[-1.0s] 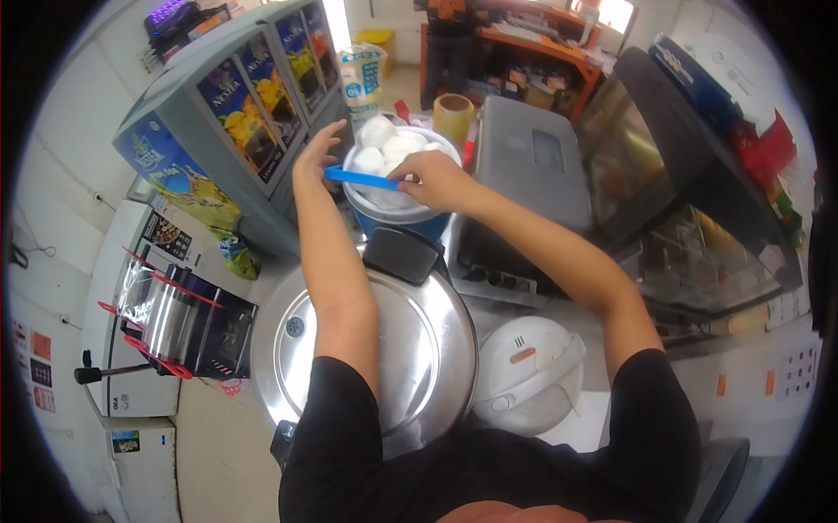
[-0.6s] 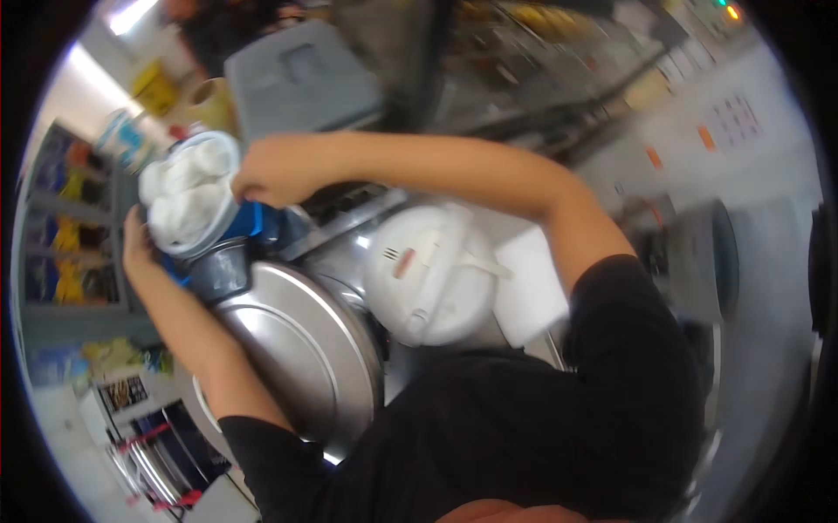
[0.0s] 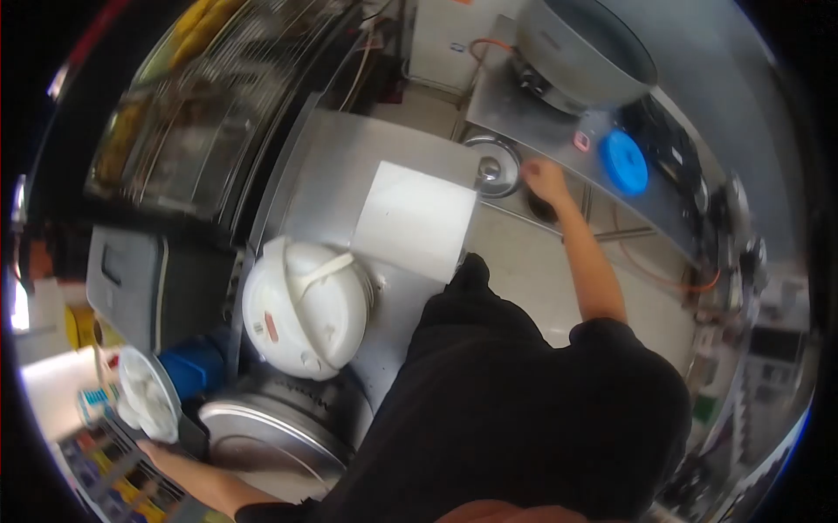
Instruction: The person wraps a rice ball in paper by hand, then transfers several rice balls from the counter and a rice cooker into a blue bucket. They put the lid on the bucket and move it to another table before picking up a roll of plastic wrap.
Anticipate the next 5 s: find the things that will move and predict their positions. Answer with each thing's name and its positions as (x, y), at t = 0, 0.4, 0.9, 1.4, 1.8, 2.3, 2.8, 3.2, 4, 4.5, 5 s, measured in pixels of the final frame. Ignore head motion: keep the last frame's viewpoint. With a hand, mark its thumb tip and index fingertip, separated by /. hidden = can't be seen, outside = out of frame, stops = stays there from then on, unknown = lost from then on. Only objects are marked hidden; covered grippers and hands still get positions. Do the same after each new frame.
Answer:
round blue bucket lid: (623, 163) (623, 163) (619, 166) (668, 97) (167, 502) (127, 404) (131, 407) (130, 402) stops
yellowish roll of plastic wrap: (105, 337) (105, 337) (105, 337) (105, 337) (105, 337) (105, 337) (105, 337) (105, 337) (105, 337) (91, 337) (78, 338)
left hand: (130, 434)/(145, 424) (131, 466)/(147, 462) (121, 465)/(137, 463) (150, 496)/(163, 497) (173, 474)/(178, 462) (182, 491)/(182, 484) (175, 481)/(177, 474) (176, 479)/(177, 472) (171, 465)/(175, 461) stops
right hand: (525, 170)/(525, 166) (623, 173)/(631, 173) (623, 157)/(632, 153) (687, 98)/(693, 106) (135, 513)/outside (122, 422)/(119, 424) (127, 421)/(107, 408) (123, 416)/(103, 392) (93, 328)/(91, 328) (108, 339)/(100, 327) (59, 338)/(44, 328)

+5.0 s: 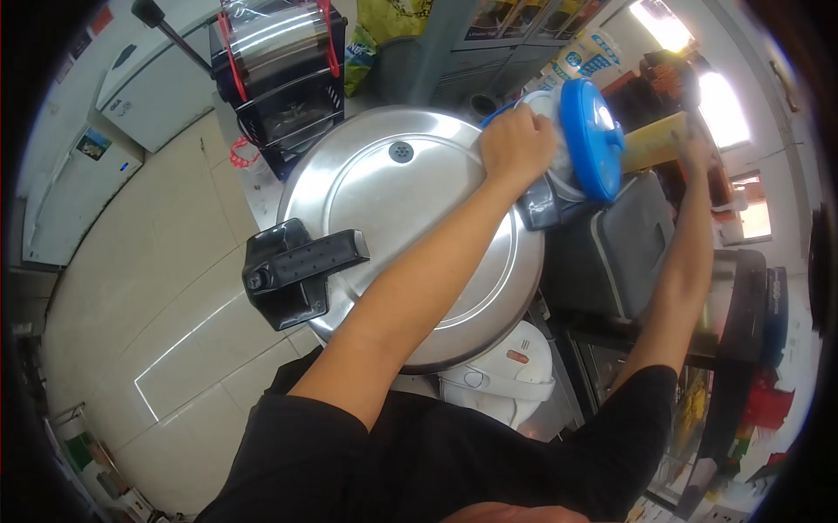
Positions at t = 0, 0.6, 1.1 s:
yellowish roll of plastic wrap: (653, 143) (788, 191) outside
left hand: (540, 120)/(532, 126) (604, 44)/(603, 66) outside

